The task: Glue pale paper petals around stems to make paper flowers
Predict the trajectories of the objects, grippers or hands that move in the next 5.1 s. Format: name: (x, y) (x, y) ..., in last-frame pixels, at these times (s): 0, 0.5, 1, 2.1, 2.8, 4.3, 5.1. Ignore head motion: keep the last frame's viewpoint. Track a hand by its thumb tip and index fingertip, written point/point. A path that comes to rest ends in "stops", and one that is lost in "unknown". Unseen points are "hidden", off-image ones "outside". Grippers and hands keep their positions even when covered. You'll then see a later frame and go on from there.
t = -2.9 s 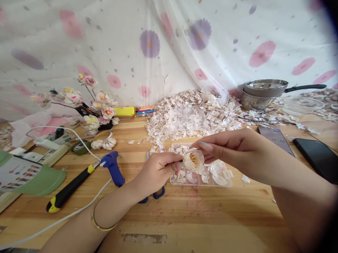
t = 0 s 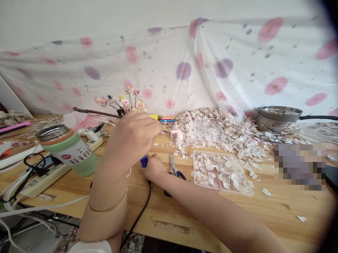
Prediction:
pale paper flower on a brown stem: hidden (189, 149) (205, 175) stops
blue hot glue gun: (144, 161) (219, 208) (254, 205) (247, 201) (248, 203) (247, 205) (249, 209)
right hand: (141, 166)/(146, 165) (206, 216)/(204, 209) (231, 217)/(236, 227) (226, 207)/(233, 217) (228, 210)/(239, 225) stops

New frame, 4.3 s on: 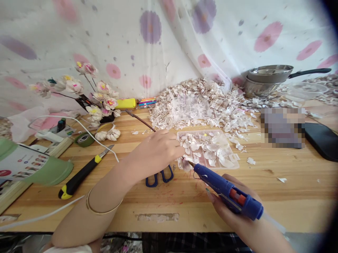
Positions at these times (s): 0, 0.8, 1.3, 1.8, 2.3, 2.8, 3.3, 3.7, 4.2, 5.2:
pale paper flower on a brown stem: (185, 162) (185, 160) (184, 159) (167, 131) (132, 100) (149, 107) (191, 147) (194, 151) (196, 157) (206, 185)
blue hot glue gun: (229, 191) (232, 193) (232, 193) (225, 187) (125, 147) (123, 151) stops
left hand: (178, 151)/(173, 158) (177, 151)/(172, 158) (172, 146)/(169, 155) (149, 121)/(152, 130) (101, 99)/(112, 103) (123, 106)/(127, 109) (170, 138)/(175, 146) (176, 140)/(177, 151) (179, 145)/(180, 155) (189, 160)/(188, 173)
right hand: (210, 191)/(223, 205) (213, 191)/(223, 203) (213, 193)/(222, 203) (213, 195)/(212, 189) (123, 154)/(132, 150) (129, 206)/(132, 173) (212, 190)/(211, 175) (216, 182)/(210, 176) (217, 182)/(213, 182) (233, 189)/(223, 188)

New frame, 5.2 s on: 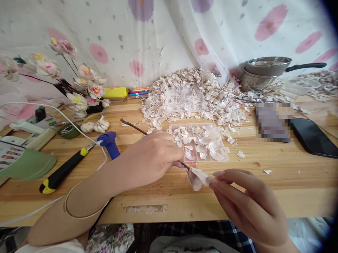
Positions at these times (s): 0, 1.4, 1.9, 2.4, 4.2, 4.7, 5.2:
pale paper flower on a brown stem: (194, 179) hidden (191, 179) (192, 182) (196, 196) (198, 202) (207, 209)
pale paper petal: (201, 176) hidden (193, 179) (194, 181) (197, 196) (200, 203) (209, 213)
right hand: (220, 183)/(210, 182) (248, 189)/(275, 208) (219, 196)/(232, 215) (216, 196)/(226, 215) unknown

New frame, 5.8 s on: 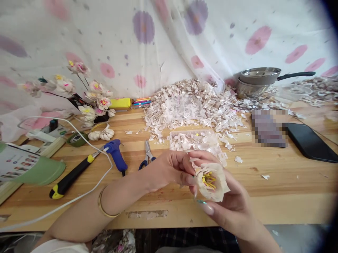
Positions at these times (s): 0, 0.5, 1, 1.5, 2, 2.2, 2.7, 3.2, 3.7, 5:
pale paper flower on a brown stem: (210, 181) (211, 200) (208, 191) (206, 185) (201, 166) (200, 162) (200, 160) (199, 159) (201, 164) (216, 183)
left hand: (203, 185)/(193, 180) (202, 196)/(185, 186) (201, 188)/(184, 180) (202, 178)/(181, 176) (197, 177)/(183, 172) (197, 177)/(186, 175) (201, 176)/(186, 176) (200, 175)/(186, 175) (198, 176)/(188, 174) (214, 201)/(207, 212)
right hand: (202, 206)/(197, 166) (191, 209)/(196, 180) (191, 197)/(191, 177) (189, 187)/(188, 173) (202, 197)/(218, 144) (202, 194)/(227, 142) (202, 193)/(225, 144) (200, 191)/(221, 147) (198, 195)/(223, 148) unknown

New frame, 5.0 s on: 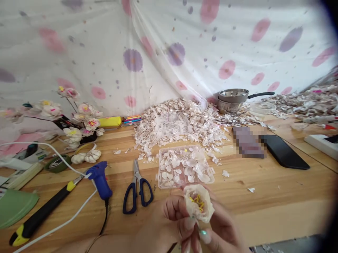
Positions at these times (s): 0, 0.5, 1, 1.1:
pale paper flower on a brown stem: (198, 204) (198, 204) (204, 228) (205, 227)
left hand: (194, 226)/(192, 238) (196, 226)/(203, 246) (211, 248)/outside (209, 247)/outside

